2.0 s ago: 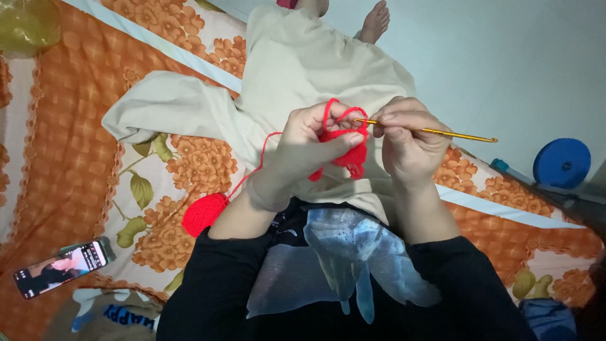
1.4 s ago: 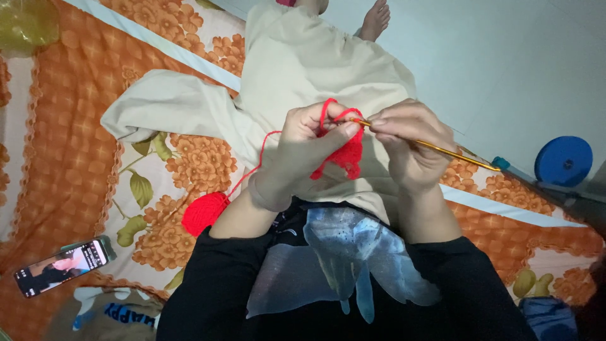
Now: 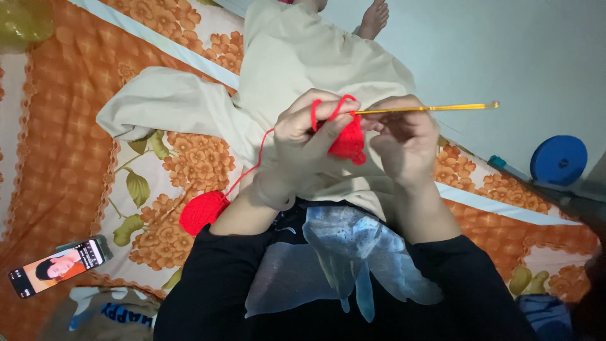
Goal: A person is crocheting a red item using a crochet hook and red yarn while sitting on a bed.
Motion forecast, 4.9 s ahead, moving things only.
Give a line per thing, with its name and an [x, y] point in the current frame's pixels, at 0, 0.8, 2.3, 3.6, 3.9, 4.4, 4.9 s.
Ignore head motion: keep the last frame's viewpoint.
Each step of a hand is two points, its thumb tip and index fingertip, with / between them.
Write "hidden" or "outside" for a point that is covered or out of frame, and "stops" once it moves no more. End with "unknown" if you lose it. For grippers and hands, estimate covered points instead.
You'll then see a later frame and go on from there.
gold crochet hook: [422, 109] [416, 114] [428, 106] [369, 69] [372, 65] [415, 114] [414, 103]
red crochet piece: [347, 141] [343, 137] [349, 145] [329, 156] [330, 156] [352, 144] [358, 136]
left hand: [349, 116]/[353, 105] [341, 114]/[346, 106] [352, 121]/[355, 119] [342, 101]/[350, 102] [343, 99]/[354, 97] [351, 121]/[356, 112] [363, 130]/[370, 105]
right hand: [360, 134]/[372, 114] [347, 134]/[358, 121] [356, 118]/[361, 123] [359, 119]/[355, 108] [358, 118]/[357, 109] [386, 117]/[377, 108] [379, 112]/[373, 106]

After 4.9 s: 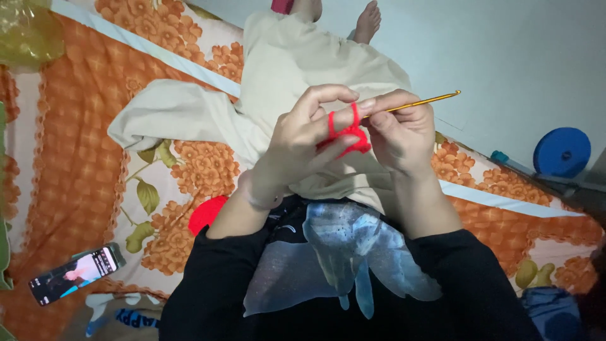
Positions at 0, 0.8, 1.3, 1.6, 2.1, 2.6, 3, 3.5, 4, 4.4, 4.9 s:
gold crochet hook: [405, 106] [395, 124] [397, 125] [397, 125] [401, 127] [404, 121] [406, 121] [433, 127] [436, 141] stops
red crochet piece: [352, 140] [333, 159] [336, 158] [335, 159] [335, 151] stops
left hand: [357, 134]/[362, 112] [353, 153]/[353, 109] [354, 147]/[355, 108] [356, 149]/[356, 111] [351, 140]/[349, 97] [349, 138]/[345, 101] [345, 138]/[337, 94] [347, 134]/[339, 89] [345, 134]/[338, 90] [341, 132]/[333, 89] [342, 133]/[321, 80]
right hand: [373, 116]/[367, 111] [375, 127]/[369, 124] [378, 127]/[371, 124] [379, 126]/[371, 124] [383, 127]/[376, 123] [393, 119]/[384, 117] [395, 119]/[386, 118] [416, 126]/[406, 123] [414, 139]/[400, 133] [411, 140]/[397, 135] [407, 140]/[396, 131]

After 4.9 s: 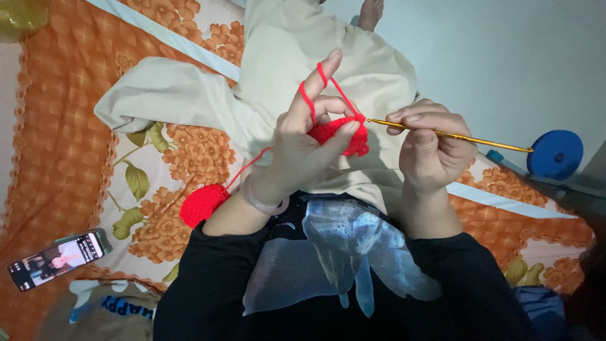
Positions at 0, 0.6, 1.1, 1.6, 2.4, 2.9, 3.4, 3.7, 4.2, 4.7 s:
gold crochet hook: [450, 134] [446, 138] [444, 140] [423, 141] [418, 123] [416, 130] [419, 124] [424, 122] [424, 127] [437, 121]
red crochet piece: [347, 135] [346, 137] [346, 137] [348, 137] [360, 131] [363, 135] [360, 127] [363, 126] [360, 136] [359, 128]
left hand: [354, 120]/[334, 60] [358, 124]/[327, 53] [359, 125]/[357, 128] [362, 123]/[323, 41] [363, 123]/[305, 45] [365, 122]/[282, 43] [372, 133]/[346, 90] [362, 138]/[327, 79] [363, 129]/[361, 109] [338, 127]/[337, 66]
right hand: [424, 130]/[411, 120] [420, 130]/[408, 122] [415, 131]/[401, 124] [396, 130]/[387, 124] [404, 122]/[397, 111] [402, 129]/[392, 120] [406, 120]/[396, 110] [412, 117]/[402, 107] [405, 122]/[395, 112] [419, 116]/[409, 107]

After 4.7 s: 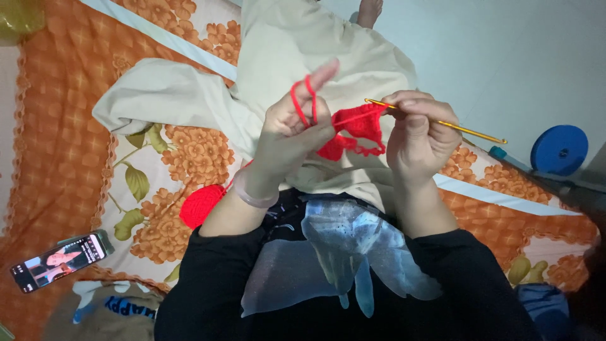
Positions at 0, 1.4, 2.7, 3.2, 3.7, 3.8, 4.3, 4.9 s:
gold crochet hook: [435, 120] [431, 127] [428, 113] [435, 122] [453, 113] [452, 109] [429, 119] [444, 127]
red crochet piece: [356, 128] [371, 123] [368, 127] [364, 124] [360, 137] [359, 137] [351, 135] [362, 129]
left hand: [335, 127]/[333, 65] [374, 121]/[354, 53] [376, 121]/[360, 59] [371, 120]/[354, 61] [365, 133]/[374, 64] [365, 133]/[376, 63] [360, 126]/[360, 55] [363, 138]/[382, 99]
right hand: [416, 115]/[407, 106] [415, 121]/[405, 115] [423, 112]/[408, 109] [421, 120]/[406, 114] [408, 116]/[393, 112] [408, 113]/[393, 111] [391, 116]/[389, 109] [410, 114]/[401, 107]

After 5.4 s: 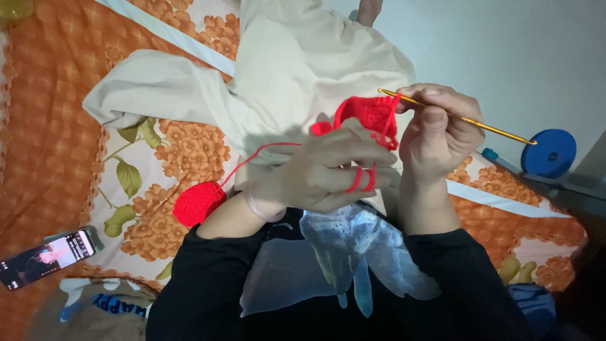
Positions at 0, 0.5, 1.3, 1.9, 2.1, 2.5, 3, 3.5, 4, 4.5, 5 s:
gold crochet hook: [456, 117] [460, 120] [440, 136] [432, 136] [428, 142] [426, 143] [425, 137] [414, 131] [413, 133] [420, 122] [423, 115]
red crochet piece: [367, 116] [367, 114] [374, 122] [376, 133] [376, 136] [376, 136] [375, 131] [373, 130] [372, 135] [354, 126] [350, 129]
left hand: [379, 191]/[390, 177] [367, 182]/[373, 171] [370, 121]/[380, 116] [370, 122]/[378, 122] [365, 128]/[369, 125] [366, 124]/[371, 120] [365, 119]/[369, 113] [367, 115]/[369, 114] [366, 131]/[371, 119] [336, 91]/[346, 77] [367, 106]/[371, 104]
right hand: [433, 109]/[428, 96] [440, 111]/[429, 102] [413, 124]/[399, 105] [403, 124]/[384, 105] [402, 133]/[382, 111] [396, 133]/[382, 109] [400, 125]/[387, 109] [384, 118]/[386, 113] [381, 121]/[384, 121] [395, 119]/[397, 113] [395, 122]/[396, 116]

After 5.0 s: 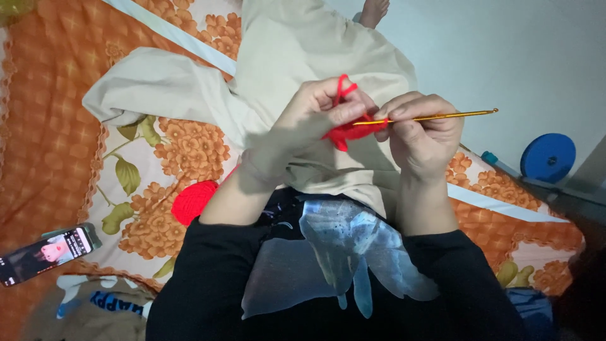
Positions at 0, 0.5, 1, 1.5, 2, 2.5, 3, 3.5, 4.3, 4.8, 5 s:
gold crochet hook: [425, 117] [427, 117] [434, 110] [437, 114] [447, 120] [432, 149] [426, 140] [439, 112] [428, 102] [414, 109] [413, 103]
red crochet piece: [352, 130] [349, 136] [370, 123] [367, 125] [363, 125] [362, 120] [368, 116] [370, 123] [370, 127] [366, 116] [370, 114]
left hand: [370, 107]/[373, 105] [368, 125]/[348, 130] [369, 124]/[355, 130] [365, 127]/[356, 133] [360, 127]/[353, 133] [348, 127]/[354, 131] [354, 122]/[353, 134] [361, 122]/[352, 128] [362, 124]/[356, 131] [358, 125]/[356, 125] [376, 126]/[365, 125]
right hand: [398, 123]/[398, 118] [397, 126]/[398, 122] [409, 110]/[410, 107] [404, 111]/[403, 112] [411, 116]/[407, 119] [391, 124]/[385, 132] [391, 123]/[383, 117] [407, 109]/[396, 107] [408, 109]/[398, 107] [399, 109]/[389, 100] [404, 103]/[396, 96]

